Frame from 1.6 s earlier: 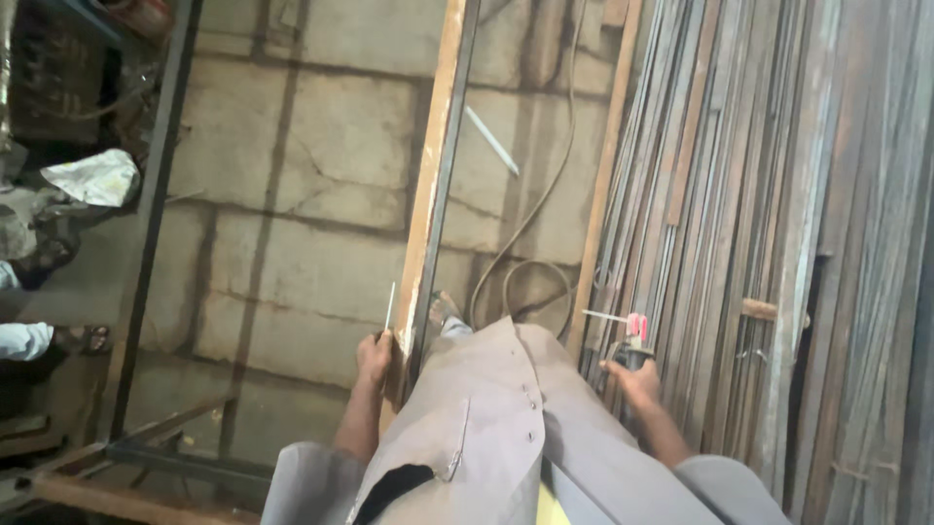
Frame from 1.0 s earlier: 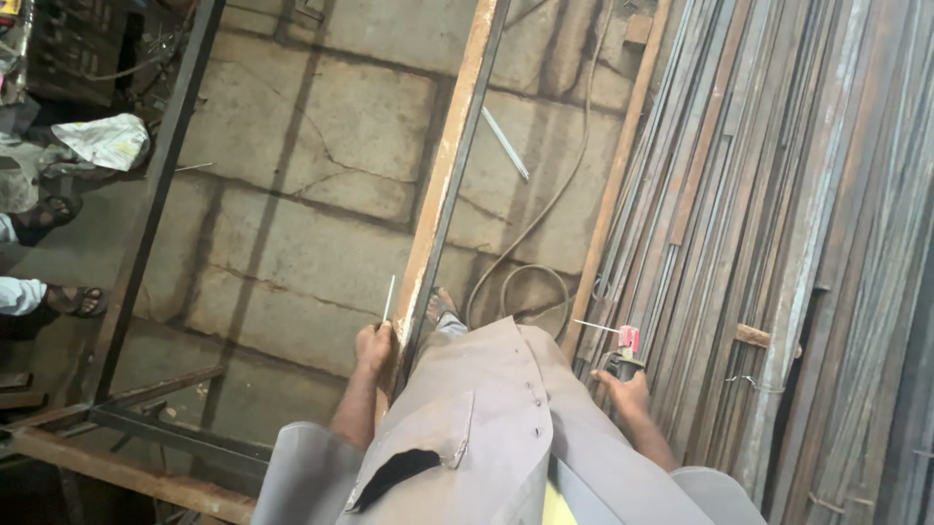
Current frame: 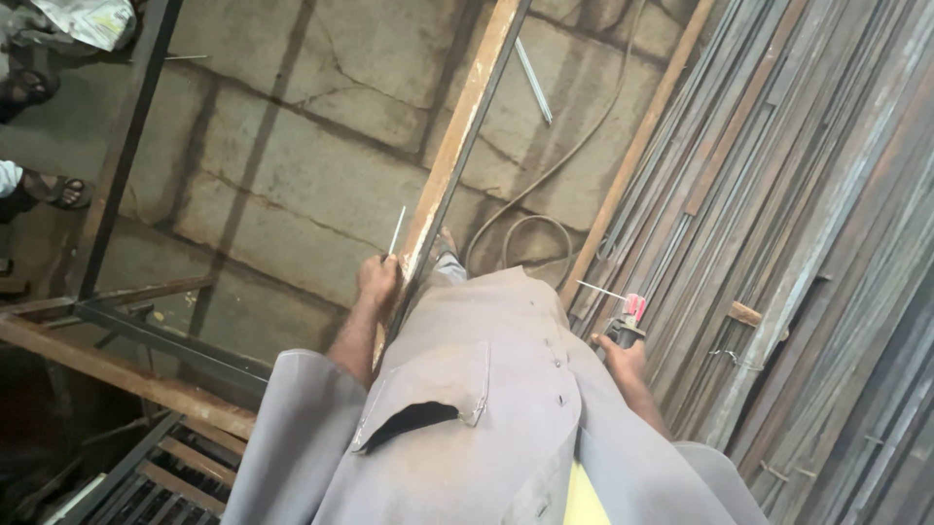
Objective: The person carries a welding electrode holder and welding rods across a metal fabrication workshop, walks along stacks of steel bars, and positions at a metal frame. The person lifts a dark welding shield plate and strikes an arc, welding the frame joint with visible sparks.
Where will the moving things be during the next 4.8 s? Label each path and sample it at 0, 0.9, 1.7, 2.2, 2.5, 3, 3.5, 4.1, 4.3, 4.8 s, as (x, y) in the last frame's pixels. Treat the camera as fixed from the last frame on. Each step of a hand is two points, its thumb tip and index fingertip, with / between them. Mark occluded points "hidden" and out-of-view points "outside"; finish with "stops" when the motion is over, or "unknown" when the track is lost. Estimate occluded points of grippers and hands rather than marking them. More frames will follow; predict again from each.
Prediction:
bunch of welding rods: (393, 248) (393, 252) (393, 253) (386, 262) stops
left hand: (399, 245)/(390, 253) (399, 251)/(389, 251) (399, 254)/(389, 256) (396, 260)/(387, 263) (396, 262)/(385, 262) (395, 269)/(383, 268) stops

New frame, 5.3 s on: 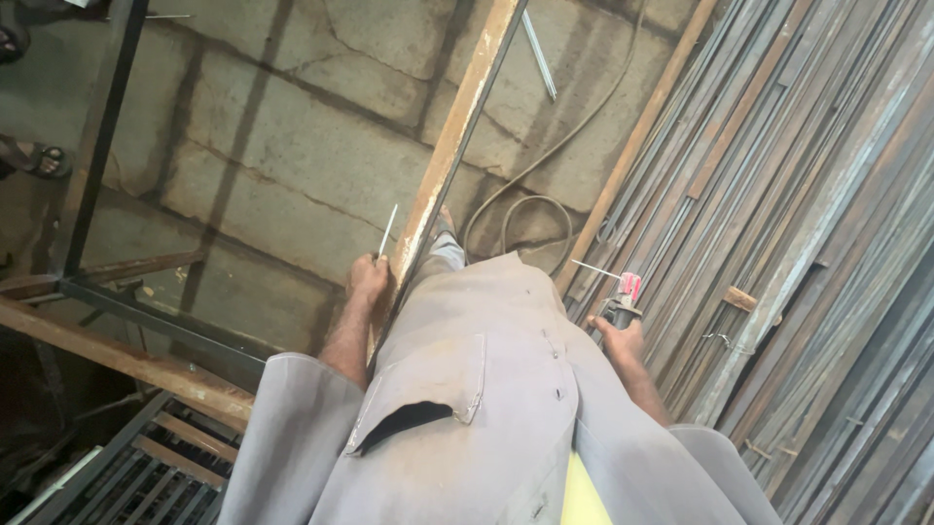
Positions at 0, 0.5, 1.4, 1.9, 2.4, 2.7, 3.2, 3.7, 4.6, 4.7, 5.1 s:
electrode holder with red tip: (623, 303) (625, 302) (641, 310) (636, 318) (635, 313) (640, 308) (643, 314) (638, 302) (637, 309) (632, 297) (624, 283)
bunch of welding rods: (382, 245) (384, 244) (379, 239) (384, 229) (380, 225) (407, 123) (423, 94) (403, 56) (399, 207) (395, 212) (384, 218)
left hand: (388, 251)/(378, 248) (387, 247)/(379, 245) (401, 248)/(376, 241) (406, 244)/(380, 236) (389, 230)/(376, 238) (406, 138)/(408, 137) (419, 120)/(424, 116) (403, 76)/(404, 59) (417, 209)/(402, 220) (420, 223)/(396, 226) (414, 229)/(380, 223)
right hand: (592, 317)/(622, 318) (591, 313)/(622, 314) (606, 321)/(636, 319) (604, 328)/(635, 324) (603, 326)/(629, 320) (606, 320)/(640, 315) (608, 326)/(642, 325) (605, 316)/(639, 313) (604, 320)/(636, 315) (600, 311)/(633, 302) (595, 304)/(626, 291)

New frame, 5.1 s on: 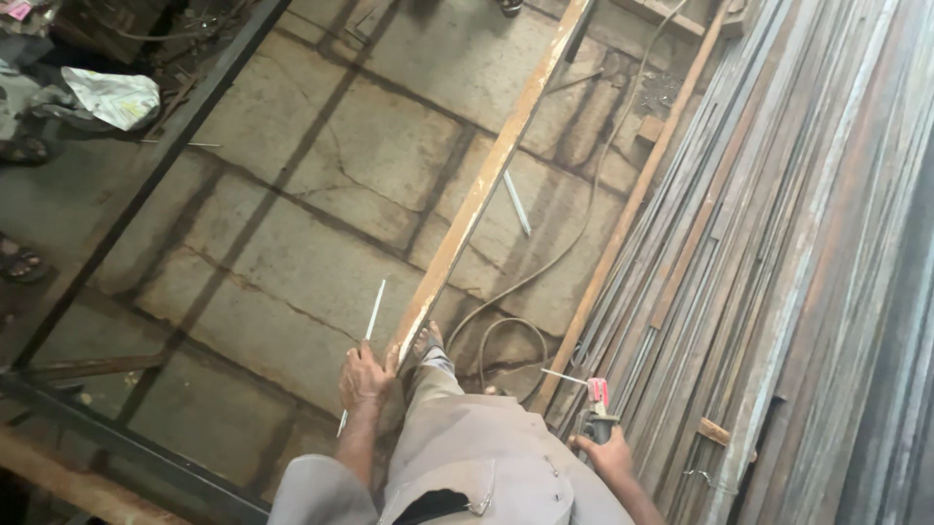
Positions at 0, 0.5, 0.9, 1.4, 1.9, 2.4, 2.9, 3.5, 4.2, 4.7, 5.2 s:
electrode holder with red tip: (598, 414) (613, 432) (593, 428) (596, 441) (594, 437) (594, 439) (592, 439) (599, 440) stops
right hand: (571, 435)/(601, 423) (581, 448)/(617, 443) (565, 449)/(597, 441) (564, 459)/(598, 457) (562, 456)/(595, 447) (560, 457)/(597, 450) (562, 457)/(596, 455) stops

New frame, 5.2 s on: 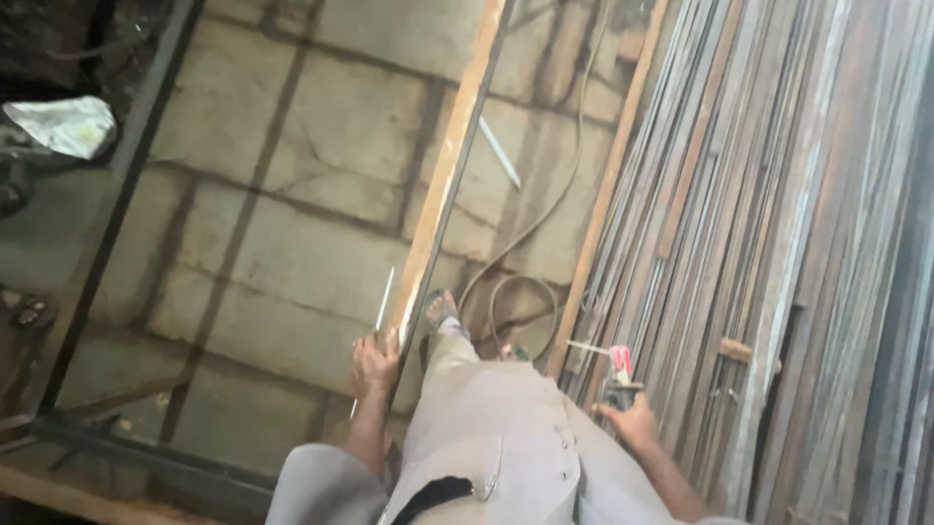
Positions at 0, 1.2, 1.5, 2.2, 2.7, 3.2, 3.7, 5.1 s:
electrode holder with red tip: (622, 382) (627, 374) (629, 370) (633, 369) (624, 368) (633, 362) (633, 367) (632, 376)
bunch of welding rods: (378, 328) (293, 300) (414, 197) (619, 171) (316, 185) (499, 178) (332, 122) (382, 273)
left hand: (395, 330)/(374, 330) (303, 302)/(307, 309) (429, 214)/(429, 201) (515, 186)/(535, 173) (332, 199)/(335, 197) (470, 206)/(471, 193) (357, 136)/(353, 124) (416, 284)/(378, 274)
right hand: (593, 403)/(625, 387) (597, 394)/(628, 379) (597, 390)/(632, 375) (600, 388)/(632, 370) (596, 388)/(631, 375) (601, 382)/(635, 369) (600, 384)/(636, 371) (598, 394)/(636, 382)

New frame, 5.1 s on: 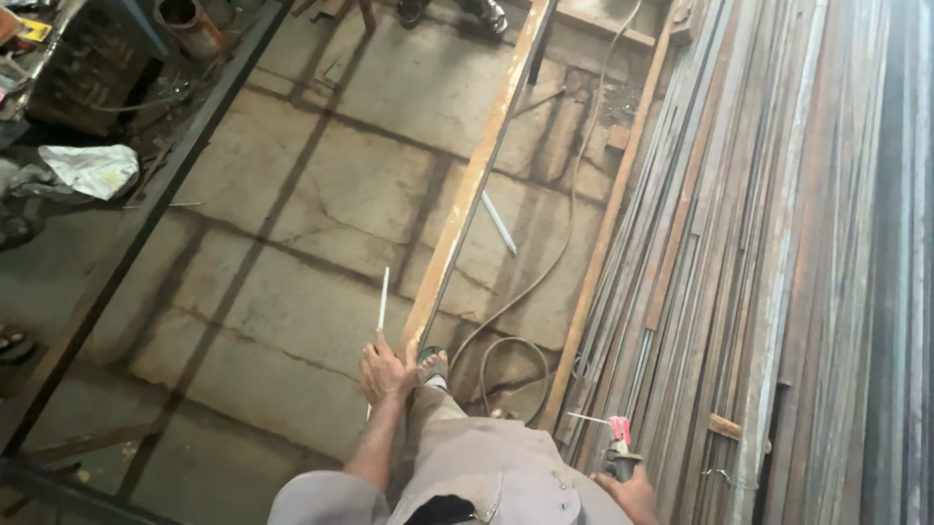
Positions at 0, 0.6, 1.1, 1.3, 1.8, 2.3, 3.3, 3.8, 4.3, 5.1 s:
electrode holder with red tip: (622, 451) (609, 451) (615, 456) (613, 455) (612, 456) (614, 455) (611, 448) (671, 408) (703, 382) outside
bunch of welding rods: (381, 328) (388, 339) (388, 338) (388, 338) (389, 337) (388, 337) (338, 359) (477, 323) (582, 462) (554, 416)
welding cable: (501, 312) (501, 312) (501, 312) (501, 312) (501, 312) (501, 312) (501, 312) (501, 312) (509, 314) (539, 442)
left hand: (413, 342)/(377, 329) (416, 349)/(383, 338) (416, 347)/(384, 336) (415, 346)/(384, 336) (417, 347)/(386, 336) (416, 347)/(385, 335) (349, 363)/(345, 372) (469, 342)/(466, 336) (581, 483)/(594, 472) (555, 419)/(550, 426)
right hand: (588, 468)/(626, 458) (581, 474)/(614, 459) (586, 476)/(622, 466) (584, 475)/(621, 463) (583, 476)/(621, 465) (583, 476)/(622, 467) (583, 469)/(616, 456) (664, 399)/(666, 392) (722, 390)/(690, 371) outside

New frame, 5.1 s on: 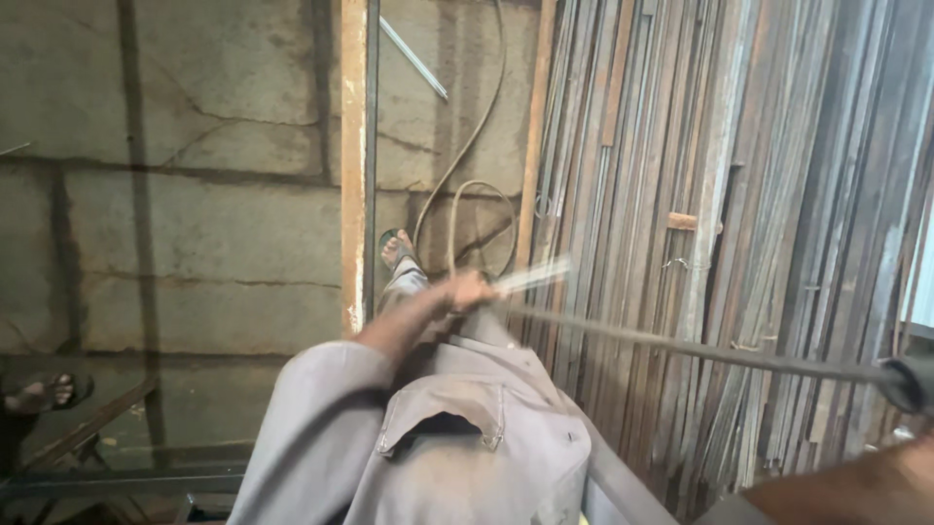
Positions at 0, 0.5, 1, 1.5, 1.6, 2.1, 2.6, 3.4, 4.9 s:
electrode holder with red tip: (911, 384) (877, 398) (842, 375) (892, 256) (923, 220) (887, 61) (578, 81) (580, 70) (551, 111)
bunch of welding rods: (511, 284) (508, 227) (505, 165) (501, 95) (498, 55) (434, 92) (309, 198) (326, 257) (327, 347)
welding cable: (504, 305) (856, 225) (581, 140) (495, 172) (503, 144) (477, 129) (433, 75) stops
right hand: outside outside/(899, 398) (897, 390)/(856, 369) outside/(925, 239) outside (867, 39)/outside (572, 121)/(591, 87) (577, 109)/(593, 74) (560, 152)/(567, 111)

